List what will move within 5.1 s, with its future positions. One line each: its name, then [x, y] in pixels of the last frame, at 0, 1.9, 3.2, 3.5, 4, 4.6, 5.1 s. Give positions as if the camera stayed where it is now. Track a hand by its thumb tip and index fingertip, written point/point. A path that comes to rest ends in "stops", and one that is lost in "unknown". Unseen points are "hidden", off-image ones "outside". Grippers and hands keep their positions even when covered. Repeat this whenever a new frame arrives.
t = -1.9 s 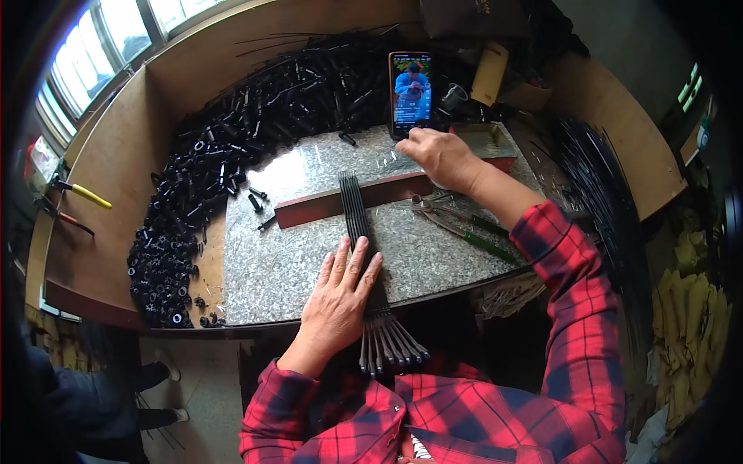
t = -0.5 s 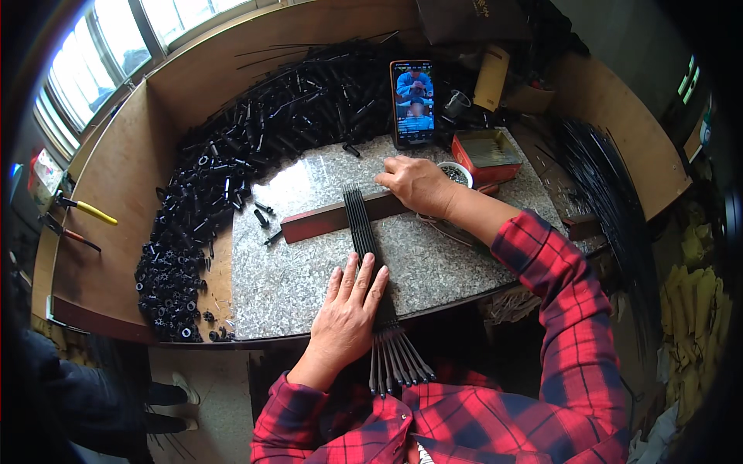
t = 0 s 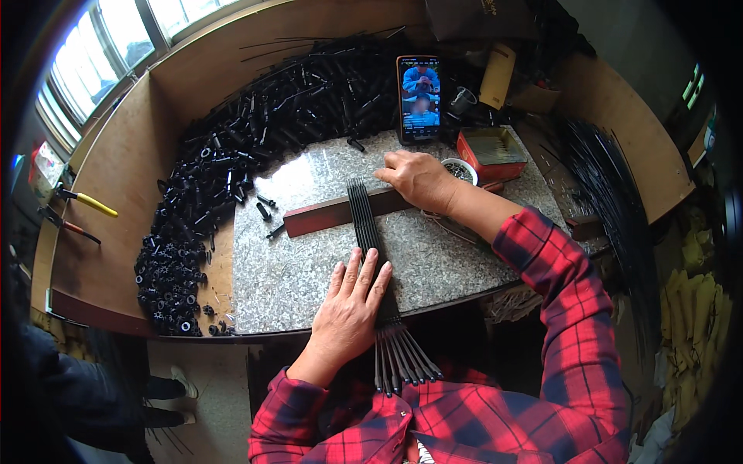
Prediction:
right hand: [394, 177]/[381, 173] [392, 177]/[379, 173] [388, 176]/[377, 174] [387, 177]/[375, 174] [385, 177]/[379, 176] [428, 143]/[416, 139] [490, 155]/[486, 151]

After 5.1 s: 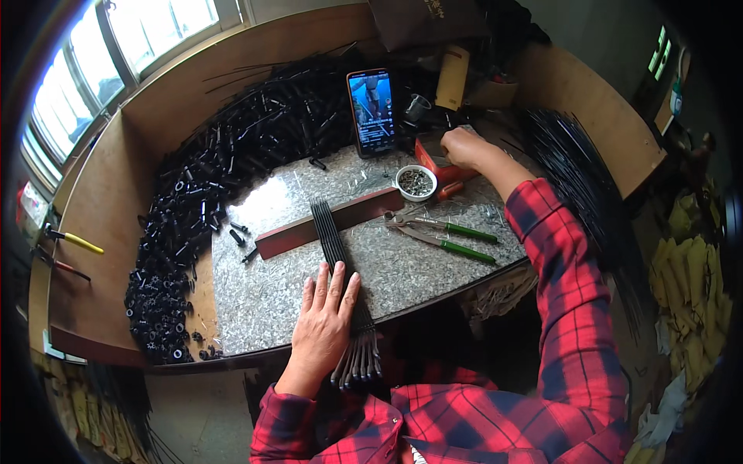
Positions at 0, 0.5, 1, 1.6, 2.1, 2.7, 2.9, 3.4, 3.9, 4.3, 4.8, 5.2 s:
bundle of black umbrella ribs: [348, 290] [359, 319] [370, 367] [362, 369] [357, 366] [357, 363] [360, 378] [368, 333] [374, 328] [348, 333] [470, 249] [381, 325]
thin metal tie wires: hidden hidden [390, 320] [371, 313] [384, 313] [364, 346] [309, 339] [361, 359] [408, 372] [391, 331] [371, 283] [358, 250]
left hand: [354, 316]/[354, 275] [380, 383]/[351, 285] [369, 330]/[369, 304] [352, 327]/[356, 308] [359, 328]/[360, 307] [379, 349]/[371, 314] [391, 355]/[383, 317] [380, 348]/[372, 291] [373, 305]/[374, 295] [281, 330]/[297, 319] [403, 380]/[409, 361] [409, 403]/[412, 383]
right hand: [452, 156]/[448, 153] [437, 164]/[442, 160] [435, 316]/[414, 316] [430, 309]/[391, 309] [424, 304]/[392, 307] [413, 334]/[383, 337] [375, 368]/[338, 340] [351, 373]/[345, 346] unknown

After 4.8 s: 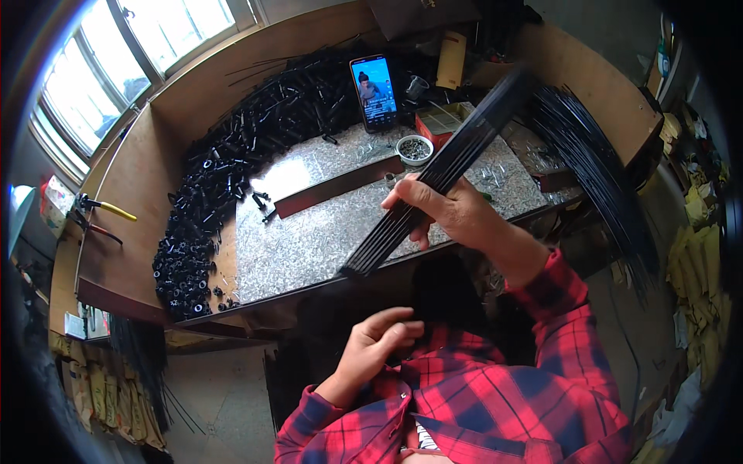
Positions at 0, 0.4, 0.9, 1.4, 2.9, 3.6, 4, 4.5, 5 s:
bundle of black umbrella ribs: [439, 176] [376, 259] [375, 249] [456, 270] [383, 313] stops
small black plastic umbrella notch: [259, 203] [259, 203] [259, 203] [259, 203] [324, 220] [328, 241] [334, 240] [340, 240] [344, 242]
thin metal tie wires: [367, 221] [358, 197] [370, 185] hidden [347, 251] stops
left hand: [400, 323]/[408, 308] [404, 345]/[409, 328] [342, 238]/[300, 179] [400, 275]/[378, 206] [319, 213]/[320, 197] [316, 240]/[320, 221] [322, 240]/[326, 221] [332, 246]/[333, 222] [333, 256]/[339, 237]
right hand: [404, 187]/[390, 209] [368, 304]/[387, 295] [366, 305]/[370, 296] [379, 290]/[377, 291] [361, 275]/[366, 279] [361, 266]/[364, 278] [359, 269]/[363, 279] [356, 272]/[361, 282] [359, 275]/[355, 272]

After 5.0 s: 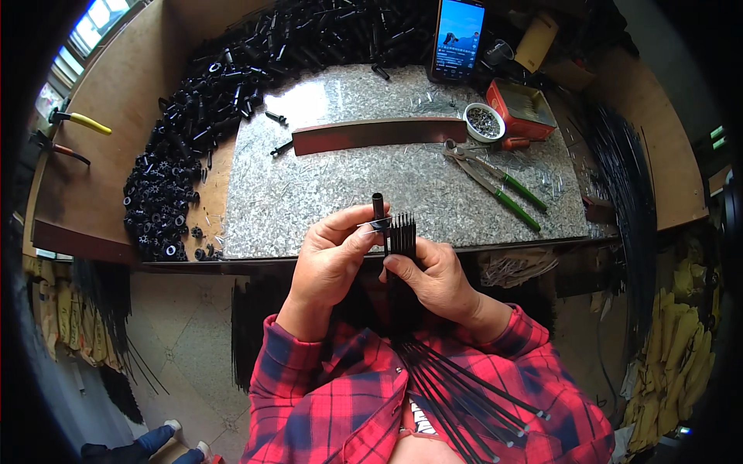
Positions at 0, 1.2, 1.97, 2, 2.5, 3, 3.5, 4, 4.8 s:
bundle of black umbrella ribs: [403, 316] [402, 315] [401, 319] [403, 318] [394, 306] [389, 308] [395, 328] [399, 325] [388, 316]
small black plastic umbrella notch: [380, 213] [386, 215] [382, 216] [386, 215] [364, 214] [357, 224] [380, 232] [390, 227] [374, 215]
left hand: [363, 231]/[375, 207] [375, 240]/[379, 215] [354, 228]/[387, 218] [358, 227]/[391, 217] [337, 223]/[365, 219] [334, 231]/[362, 209] [350, 234]/[385, 216] [362, 235]/[395, 215] [365, 226]/[398, 211]
right hand: [388, 261]/[381, 252] [385, 270]/[386, 256] [381, 267]/[392, 272] [384, 267]/[394, 272] [374, 273]/[382, 262] [450, 285]/[444, 285] [445, 282]/[443, 284] [447, 117]/[449, 117] [366, 83]/[361, 85]

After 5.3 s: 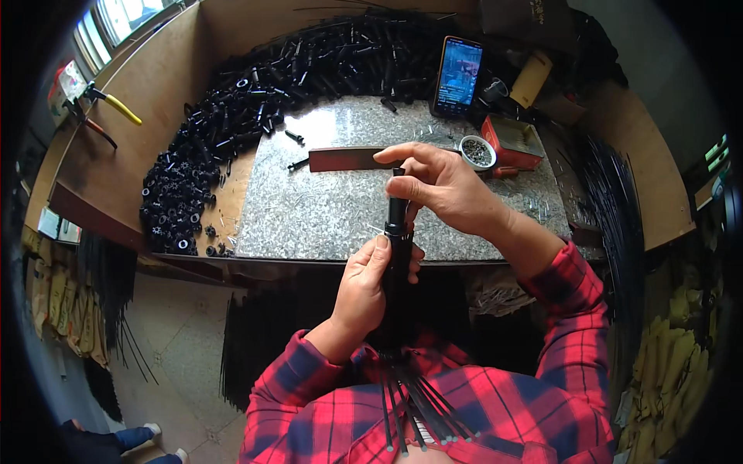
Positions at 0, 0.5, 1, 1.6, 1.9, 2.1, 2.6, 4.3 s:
bundle of black umbrella ribs: [395, 325] [388, 321] [386, 320] [381, 320] [383, 320] [382, 320] [383, 318] [372, 305]
small black plastic umbrella notch: [396, 231] [391, 227] [389, 231] [387, 228] [388, 227] [383, 228] [379, 232] [343, 224]
black plastic umbrella runner tube: [397, 200] [392, 193] [386, 199] [388, 197] [390, 197] [385, 197] [379, 200] [335, 191]
thin metal tie wires: [384, 231] [380, 232] [378, 236] [375, 230] [377, 229] [371, 226] [369, 231] [359, 220]
left hand: [382, 236]/[410, 232] [380, 240]/[409, 243] [379, 240]/[410, 247] [377, 235]/[410, 246] [376, 235]/[408, 238] [369, 232]/[400, 236] [370, 234]/[396, 240] [333, 227]/[357, 209]
right hand: [394, 182]/[380, 168] [384, 204]/[386, 175] [375, 210]/[388, 178] [378, 208]/[387, 186] [378, 209]/[386, 187] [382, 220]/[382, 189] [384, 248]/[380, 223] [365, 235]/[357, 241]

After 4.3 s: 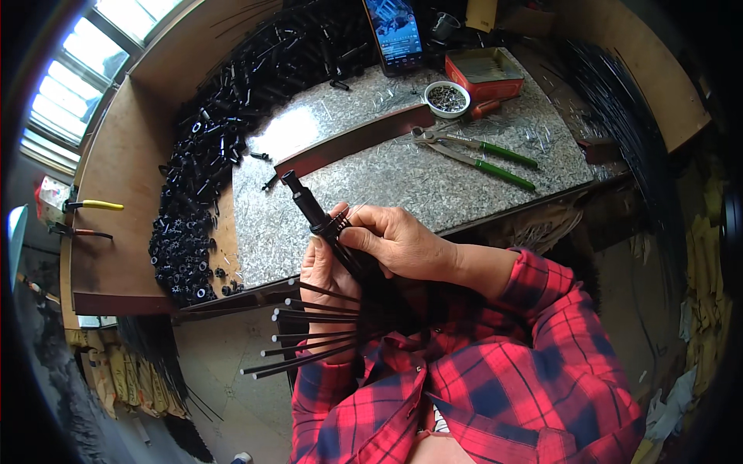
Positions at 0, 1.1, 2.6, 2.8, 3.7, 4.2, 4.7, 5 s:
bundle of black umbrella ribs: [377, 302] [367, 290] [297, 310] [301, 312] [299, 309] [304, 305] [298, 298] [310, 284]
small black plastic umbrella notch: [324, 229] [322, 242] [257, 277] [261, 283] [249, 286] [259, 291] [248, 289] [250, 276]
black plastic umbrella runner tube: [304, 200] [291, 215] [222, 263] [227, 270] [222, 280] [231, 287] [216, 287] [218, 273]
thin metal tie wires: [337, 220] [341, 224] [271, 272] [272, 281] [260, 279] [273, 281] [257, 284] [257, 273]
left hand: [312, 237]/[335, 207] [314, 242]/[336, 204] [250, 285]/[244, 265] [252, 295]/[247, 268] [264, 277]/[242, 265] [271, 275]/[252, 273] [266, 274]/[244, 264] [264, 269]/[264, 261]
right hand: [344, 235]/[342, 242] [342, 248]/[349, 262] [278, 287]/[287, 275] [277, 294]/[291, 285] [275, 282]/[280, 281] [278, 284]/[284, 279] [388, 147]/[376, 129] [448, 49]/[403, 40]

